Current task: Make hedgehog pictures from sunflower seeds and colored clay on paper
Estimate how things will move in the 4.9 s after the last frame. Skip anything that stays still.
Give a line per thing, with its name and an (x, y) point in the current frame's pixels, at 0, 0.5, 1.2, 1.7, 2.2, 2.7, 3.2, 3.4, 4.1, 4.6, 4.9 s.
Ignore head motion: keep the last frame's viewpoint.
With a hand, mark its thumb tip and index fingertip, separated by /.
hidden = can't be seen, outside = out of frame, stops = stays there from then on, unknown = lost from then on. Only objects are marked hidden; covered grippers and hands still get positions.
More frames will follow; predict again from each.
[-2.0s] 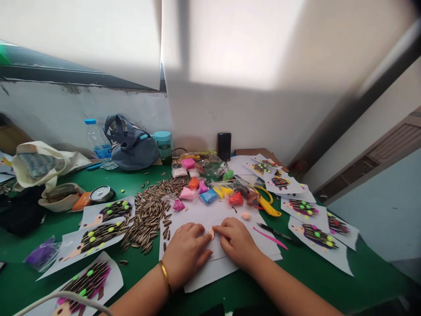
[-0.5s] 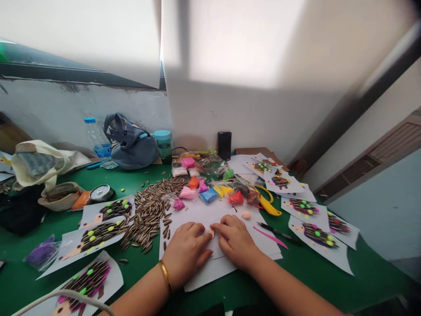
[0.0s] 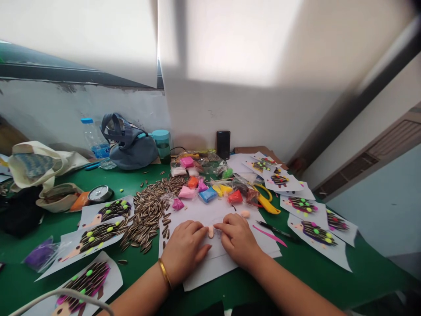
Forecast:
right hand: (225, 232)/(213, 228) (224, 237)/(212, 233) (224, 240)/(212, 236) (224, 241)/(212, 237) (224, 239)/(211, 236) (222, 239)/(211, 234) (220, 241)/(209, 233) (220, 240)/(209, 233) (220, 242)/(209, 235) stops

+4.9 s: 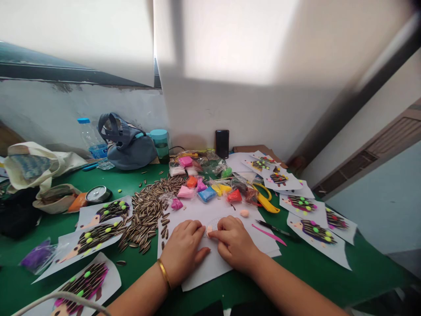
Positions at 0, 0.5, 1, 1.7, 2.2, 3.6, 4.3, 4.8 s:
right hand: (220, 241)/(208, 237) (224, 246)/(208, 241) (226, 242)/(210, 234) (225, 250)/(209, 242) (222, 252)/(207, 242) (226, 246)/(211, 237) (219, 251)/(207, 241) (217, 252)/(205, 240)

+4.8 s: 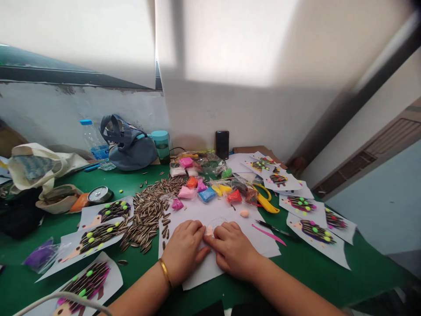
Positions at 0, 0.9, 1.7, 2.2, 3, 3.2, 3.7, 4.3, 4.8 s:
right hand: (217, 252)/(206, 240) (217, 249)/(207, 239) (217, 245)/(207, 235) (220, 243)/(208, 235) (218, 245)/(206, 237) (217, 247)/(204, 237) (219, 245)/(207, 238) (221, 246)/(208, 239) (223, 243)/(210, 237)

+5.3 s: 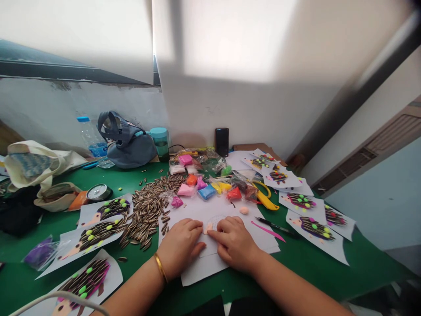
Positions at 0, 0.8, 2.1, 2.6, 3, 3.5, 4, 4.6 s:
right hand: (220, 242)/(207, 233) (218, 246)/(205, 239) (216, 246)/(202, 237) (220, 241)/(207, 232) (218, 243)/(205, 234) (217, 245)/(202, 236) (223, 232)/(211, 224) (231, 183)/(224, 174)

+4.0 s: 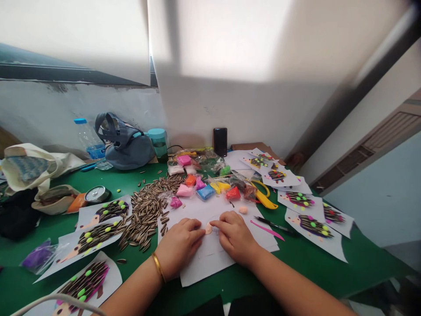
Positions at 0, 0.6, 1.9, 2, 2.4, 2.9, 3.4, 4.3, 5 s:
left hand: (201, 239)/(208, 235) (197, 240)/(207, 230) (194, 243)/(204, 230) (194, 243)/(204, 230) (194, 244)/(204, 230) (195, 241)/(205, 229) stops
right hand: (222, 232)/(210, 224) (230, 183)/(223, 174) (212, 144)/(225, 143) (212, 144)/(225, 143) (219, 143)/(228, 140) (226, 148)/(223, 139) (228, 154)/(223, 146) (228, 154)/(223, 145) (225, 169)/(220, 157)

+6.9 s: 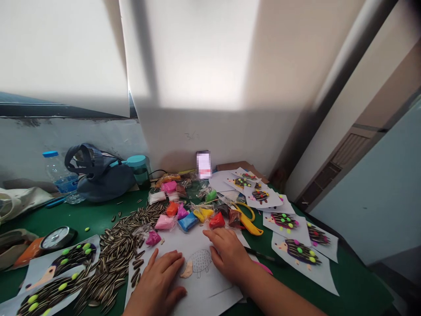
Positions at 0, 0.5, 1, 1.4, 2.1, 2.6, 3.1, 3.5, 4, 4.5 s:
left hand: (179, 285)/(186, 261) (179, 286)/(185, 261) (179, 286)/(185, 262) (179, 290)/(186, 264) (179, 289)/(190, 269) (181, 290)/(188, 265) stops
right hand: (214, 247)/(203, 233) (214, 249)/(202, 234) (213, 251)/(201, 235) (210, 254)/(198, 243) (206, 264)/(194, 260) (202, 278)/(187, 271) (196, 289)/(183, 282) (194, 291)/(182, 284) (198, 287)/(183, 279) (197, 283)/(185, 277)

